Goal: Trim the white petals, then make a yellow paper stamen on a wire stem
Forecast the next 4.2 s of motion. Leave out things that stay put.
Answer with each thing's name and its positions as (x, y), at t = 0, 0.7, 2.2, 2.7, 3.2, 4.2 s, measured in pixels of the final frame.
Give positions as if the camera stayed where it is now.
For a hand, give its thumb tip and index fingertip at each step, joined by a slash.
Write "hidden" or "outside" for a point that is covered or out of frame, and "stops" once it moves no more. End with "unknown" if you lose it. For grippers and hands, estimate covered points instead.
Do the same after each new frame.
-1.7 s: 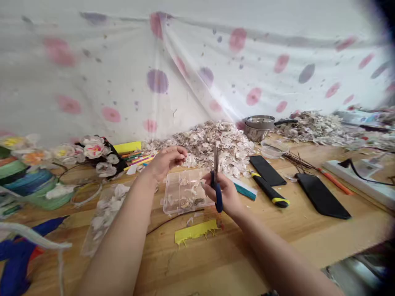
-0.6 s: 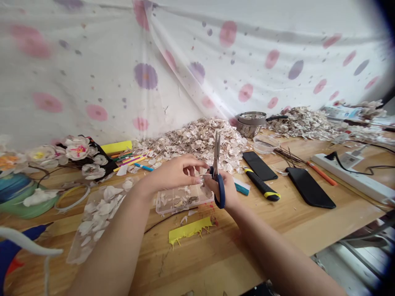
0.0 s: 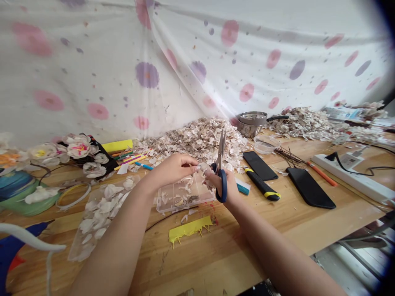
blue-handled scissors: (220, 166) (224, 163) hidden (212, 174) (212, 174) (208, 174)
white petal: (203, 167) (194, 147) (206, 150) (205, 150) (203, 148) (195, 150)
left hand: (200, 168)/(201, 170) (192, 150)/(194, 151) (203, 154)/(204, 154) (203, 154)/(205, 154) (201, 153)/(202, 155) (194, 152)/(194, 154)
right hand: (205, 172)/(211, 178) (211, 164)/(212, 171) unknown

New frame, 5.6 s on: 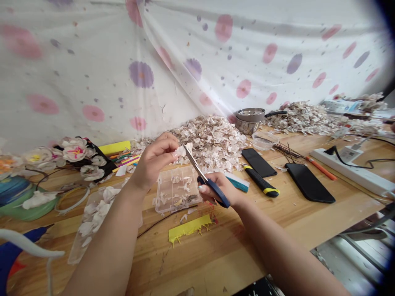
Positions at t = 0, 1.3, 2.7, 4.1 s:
blue-handled scissors: (203, 176) (210, 171) (204, 178) (206, 178)
white petal: (181, 151) (198, 183) (186, 148) (183, 159)
left hand: (177, 154)/(176, 160) (195, 185)/(192, 188) (181, 152)/(182, 153) (181, 162)/(181, 163)
right hand: (197, 190)/(209, 197) (195, 184)/(205, 188) (201, 191)/(197, 191) (201, 192)/(213, 194)

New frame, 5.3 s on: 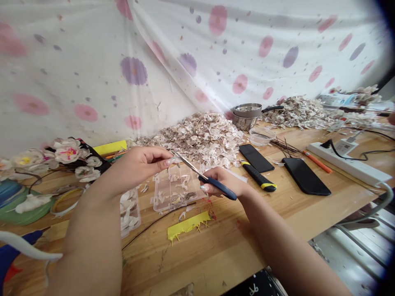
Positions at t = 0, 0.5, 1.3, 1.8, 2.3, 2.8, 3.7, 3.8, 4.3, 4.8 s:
blue-handled scissors: (204, 177) (204, 178) (204, 175) (202, 169) (208, 164) (214, 158) (225, 155) (225, 156) (214, 160) (222, 155)
white petal: (175, 160) (172, 161) (170, 167) (136, 183) hidden hidden hidden hidden hidden hidden
white petal: hidden hidden hidden hidden hidden hidden (200, 170) (199, 169) (182, 149) (200, 162)
left hand: (174, 162)/(174, 162) (175, 164)/(174, 162) (168, 169)/(169, 169) (131, 186)/(134, 189) unknown
right hand: (198, 193)/(212, 192) (197, 193)/(213, 192) (197, 186)/(212, 193) (202, 163)/(199, 184) (208, 153)/(202, 174) (216, 148)/(207, 167) (224, 144)/(215, 161) (223, 144)/(215, 161) (205, 157)/(204, 170) (203, 161)/(207, 165)

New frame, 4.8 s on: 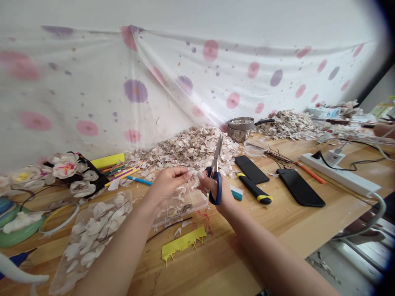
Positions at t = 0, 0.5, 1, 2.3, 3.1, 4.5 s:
right hand: (197, 174)/(202, 179) (199, 172)/(204, 179) (198, 171)/(204, 187) (198, 176)/(201, 183) (198, 175)/(202, 182) (203, 174)/(206, 178)

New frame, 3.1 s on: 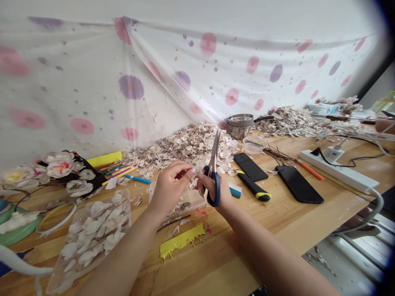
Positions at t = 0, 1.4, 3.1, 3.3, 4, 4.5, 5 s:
blue-handled scissors: (214, 169) (217, 169) hidden (193, 183) (192, 184) (192, 184) (197, 178)
white petal: (197, 170) (199, 172) (179, 158) (179, 158) (173, 160) (169, 164) (185, 198)
left hand: (194, 169)/(195, 170) (196, 172)/(197, 175) (178, 163)/(178, 168) (177, 164)/(176, 171) (171, 165)/(172, 169) (166, 166)/(166, 175) (181, 199)/(178, 203)

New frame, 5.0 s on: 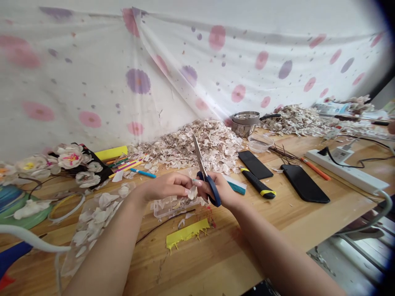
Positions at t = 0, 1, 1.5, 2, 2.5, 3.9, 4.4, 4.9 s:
blue-handled scissors: (204, 173) (200, 180) (197, 180) (203, 175) (205, 174) (197, 185) stops
white petal: (193, 192) (176, 157) (181, 161) (189, 189) (191, 188) (180, 154) (182, 156) (175, 155)
left hand: (188, 193)/(185, 196) (174, 158)/(174, 158) (177, 163)/(178, 165) (185, 189)/(183, 194) (186, 190)/(187, 194) (177, 156)/(177, 153) (179, 158)/(180, 156) (173, 156)/(174, 155)
right hand: (194, 183)/(200, 191) (193, 188)/(196, 190) (190, 190)/(200, 196) (189, 186)/(197, 190) (192, 184)/(200, 193) (194, 199)/(188, 195) (191, 193)/(191, 195) (190, 194)/(199, 198)

